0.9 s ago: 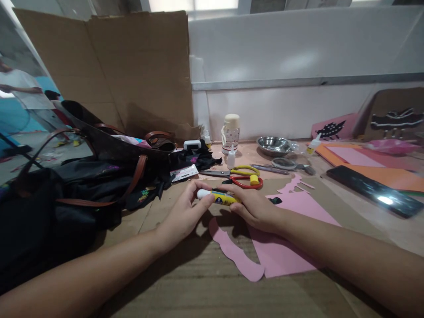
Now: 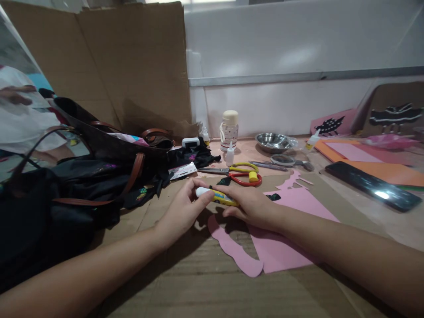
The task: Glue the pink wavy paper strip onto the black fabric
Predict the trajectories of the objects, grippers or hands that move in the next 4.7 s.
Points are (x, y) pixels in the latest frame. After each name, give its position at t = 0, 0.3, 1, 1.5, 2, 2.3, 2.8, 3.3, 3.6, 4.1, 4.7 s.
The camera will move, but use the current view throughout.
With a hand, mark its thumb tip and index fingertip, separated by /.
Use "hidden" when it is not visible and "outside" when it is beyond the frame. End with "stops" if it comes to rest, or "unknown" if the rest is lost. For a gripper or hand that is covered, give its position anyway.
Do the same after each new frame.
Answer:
yellow glue tube with white tip: (217, 196) (217, 197) (218, 199) (219, 201) (223, 189) (242, 182) (250, 172) (255, 213) (254, 215) (256, 211) (251, 202)
pink wavy paper strip: (232, 249) (232, 249) (232, 249) (232, 249) (232, 249) (236, 252) (239, 237) (236, 230) (238, 235) (238, 234) (238, 232)
left hand: (215, 191)/(207, 191) (216, 194)/(207, 192) (215, 192)/(210, 193) (218, 195)/(211, 195) (211, 189)/(207, 181) (223, 261)/(229, 240) (235, 261)/(243, 234) (237, 276)/(242, 258) (232, 270)/(242, 261) unknown
right hand: (219, 213)/(208, 187) (222, 214)/(208, 187) (220, 213)/(211, 191) (221, 216)/(211, 193) (224, 199)/(218, 188) (243, 187)/(236, 181) (257, 173)/(244, 171) (250, 208)/(251, 212) (244, 216)/(246, 215) (250, 212)/(249, 209) (246, 205)/(244, 202)

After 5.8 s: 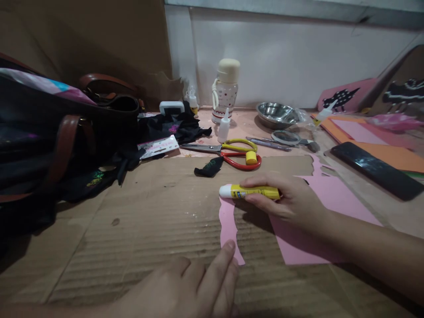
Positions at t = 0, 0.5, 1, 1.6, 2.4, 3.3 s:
yellow glue tube with white tip: (250, 192) (248, 204) (259, 215) (263, 229) (260, 198) (264, 230)
left hand: (232, 295)/(233, 261) (233, 297)/(233, 259) (219, 286)/(227, 264) (216, 283)/(228, 267) (218, 285)/(229, 265) (217, 286)/(232, 274)
right hand: (242, 196)/(234, 191) (240, 208)/(233, 205) (256, 205)/(252, 212) (249, 249)/(239, 236) (245, 206)/(238, 199) (252, 250)/(240, 235)

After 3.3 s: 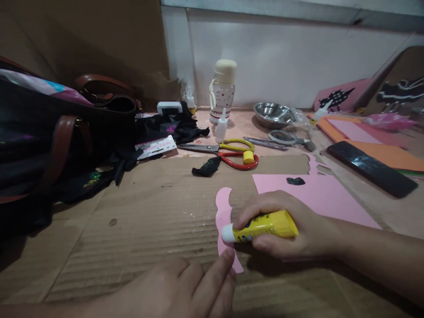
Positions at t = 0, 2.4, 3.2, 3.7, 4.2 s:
yellow glue tube with white tip: (260, 228) (261, 218) (259, 211) (267, 219) (270, 213)
pink wavy paper strip: (221, 229) hidden hidden (242, 247) (244, 248)
right hand: (248, 248)/(237, 233) (245, 227)/(241, 223) (241, 219)/(237, 211) (248, 219)/(248, 220) (251, 215)/(251, 217)

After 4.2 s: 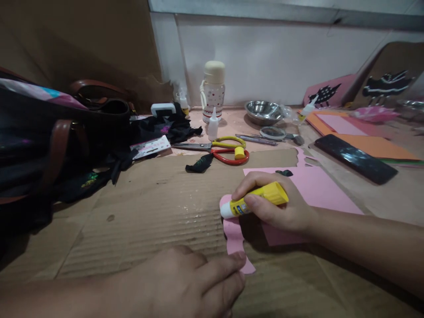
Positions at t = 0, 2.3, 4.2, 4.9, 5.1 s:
yellow glue tube with white tip: (254, 200) (253, 177) (240, 207) (242, 206) (240, 196)
pink wavy paper strip: (234, 236) hidden (237, 245) (237, 243) (237, 241)
right hand: (237, 203)/(238, 205) (242, 173)/(240, 179) (225, 226)/(222, 214) (224, 220)/(223, 209) (226, 207)/(227, 200)

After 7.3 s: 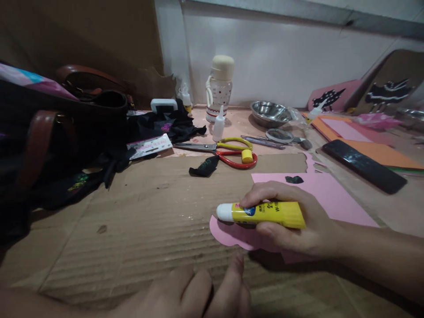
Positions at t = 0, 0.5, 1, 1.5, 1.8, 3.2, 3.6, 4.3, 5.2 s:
yellow glue tube with white tip: (261, 213) (252, 221) (243, 208) (247, 215) (245, 206) (251, 218) (251, 220) (274, 214) (251, 213)
left hand: (221, 285)/(233, 276) (232, 284)/(234, 269) (234, 279)/(231, 269) (232, 278)/(232, 270) unknown
right hand: (249, 231)/(245, 211) (238, 238)/(231, 224) (233, 224)/(226, 206) (232, 228)/(225, 215) (233, 223)/(227, 205) (238, 230)/(232, 218) (241, 241)/(230, 222) (255, 215)/(260, 222) (240, 231)/(233, 213)

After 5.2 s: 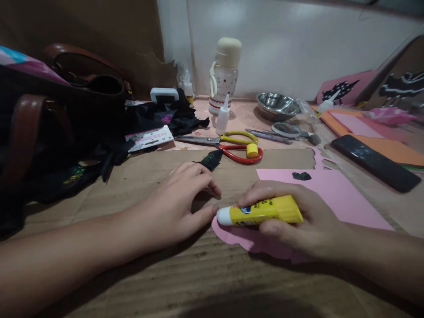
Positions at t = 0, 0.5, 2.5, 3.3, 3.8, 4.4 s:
yellow glue tube with white tip: (260, 212) (266, 212) (268, 201) (260, 216) (257, 209) (251, 195)
pink wavy paper strip: (250, 239) (252, 242) (251, 241) (250, 239) (239, 227) (230, 212)
left hand: (215, 203)/(218, 200) (214, 203)/(218, 198) (211, 271)/(234, 249) (211, 267)/(238, 251) (213, 275)/(239, 252) (234, 280)/(257, 257)
right hand: (248, 232)/(239, 212) (252, 212)/(249, 213) (262, 225)/(251, 199) (248, 235)/(239, 213) (246, 233)/(235, 202) (247, 211)/(233, 187)

